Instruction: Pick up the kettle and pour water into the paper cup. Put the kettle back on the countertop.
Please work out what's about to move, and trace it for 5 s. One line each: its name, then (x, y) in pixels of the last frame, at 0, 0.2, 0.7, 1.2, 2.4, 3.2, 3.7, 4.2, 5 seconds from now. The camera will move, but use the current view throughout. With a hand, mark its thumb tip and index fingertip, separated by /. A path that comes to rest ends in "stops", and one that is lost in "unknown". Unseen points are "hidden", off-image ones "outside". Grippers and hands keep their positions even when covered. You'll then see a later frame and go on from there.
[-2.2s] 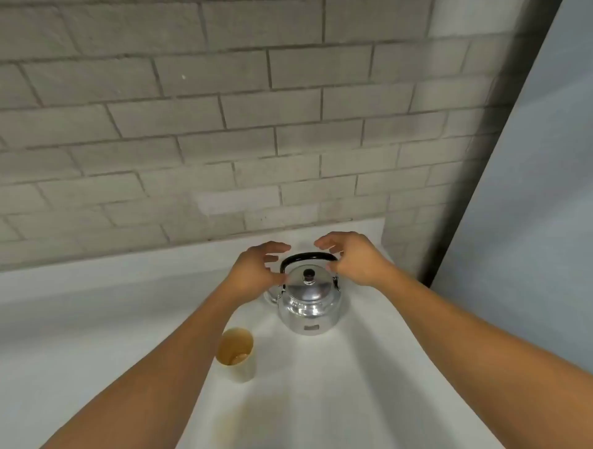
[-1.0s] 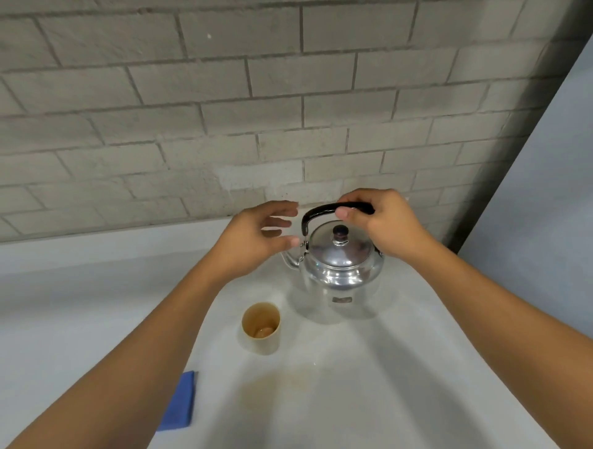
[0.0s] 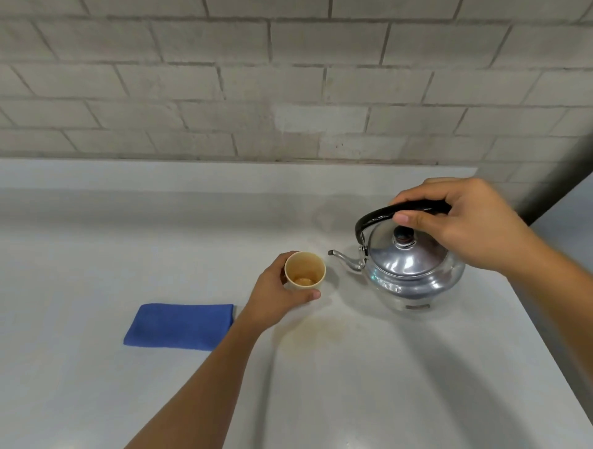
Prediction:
silver kettle with black handle: (410, 262) (410, 260) (410, 263) (416, 261) (419, 256) (416, 259) (405, 271) (413, 250) (393, 232)
left hand: (321, 296)/(305, 256) (320, 295)/(304, 257) (321, 295)/(305, 256) (322, 296)/(306, 256) (319, 296)/(306, 257) (319, 296)/(306, 256) (319, 302)/(304, 250) (365, 223)/(369, 195) (368, 200)/(375, 188)
right hand: (397, 217)/(390, 208) (388, 218)/(381, 210) (373, 225)/(363, 219) (374, 221)/(365, 217) (364, 217)/(357, 215) (378, 215)/(371, 211) (404, 223)/(404, 218) (418, 201)/(421, 197) (407, 191)/(409, 183)

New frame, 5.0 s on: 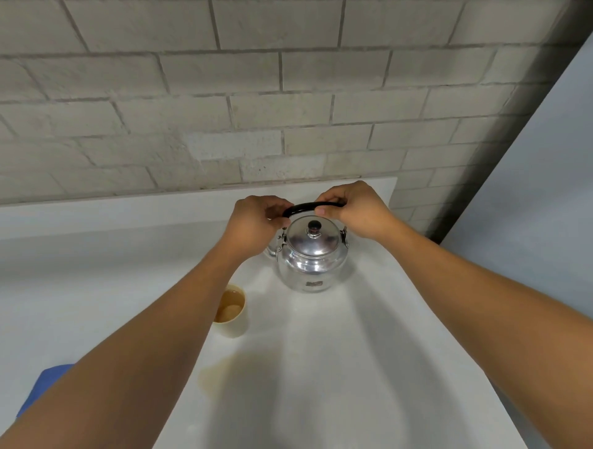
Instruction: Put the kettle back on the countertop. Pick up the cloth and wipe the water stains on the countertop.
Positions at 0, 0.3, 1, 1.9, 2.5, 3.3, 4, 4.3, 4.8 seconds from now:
folded blue cloth: (44, 384) (44, 384) (44, 384) (44, 384) (47, 413) outside outside (322, 374) (293, 403)
left hand: (284, 224)/(289, 211) (282, 225)/(288, 212) (280, 232)/(280, 212) (77, 368)/(94, 341) (53, 393)/(62, 388) outside outside/(154, 405) outside/(154, 402) outside/(154, 401)
right hand: (316, 211)/(315, 205) (316, 213)/(312, 207) (312, 218)/(311, 205) (117, 353)/(123, 338) (122, 382)/(132, 377) (292, 428)/(277, 418) (252, 448)/(306, 404) (321, 376)/(337, 341) (318, 412)/(303, 380)

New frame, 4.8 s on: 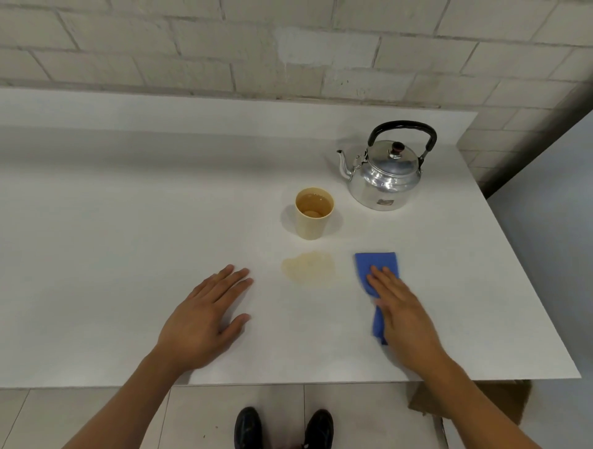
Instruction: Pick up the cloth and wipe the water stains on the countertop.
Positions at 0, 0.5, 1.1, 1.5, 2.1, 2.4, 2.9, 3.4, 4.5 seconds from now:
folded blue cloth: (379, 289) (302, 291) (276, 280) (321, 294) (244, 322) (308, 297) (315, 293) (325, 297) (177, 261)
left hand: (246, 311)/(248, 277) (246, 311)/(237, 270) (234, 319)/(223, 269) (234, 319)/(222, 268) (239, 340)/(210, 260) (238, 330)/(215, 263) (276, 269)/(278, 256) (303, 263)/(293, 250) (134, 252)/(133, 245)
right hand: (386, 306)/(374, 280) (296, 309)/(293, 278) (271, 295)/(272, 263) (328, 311)/(316, 283) (260, 343)/(239, 319) (316, 311)/(299, 288) (353, 293)/(355, 279) (344, 312)/(349, 315) (222, 255)/(223, 242)

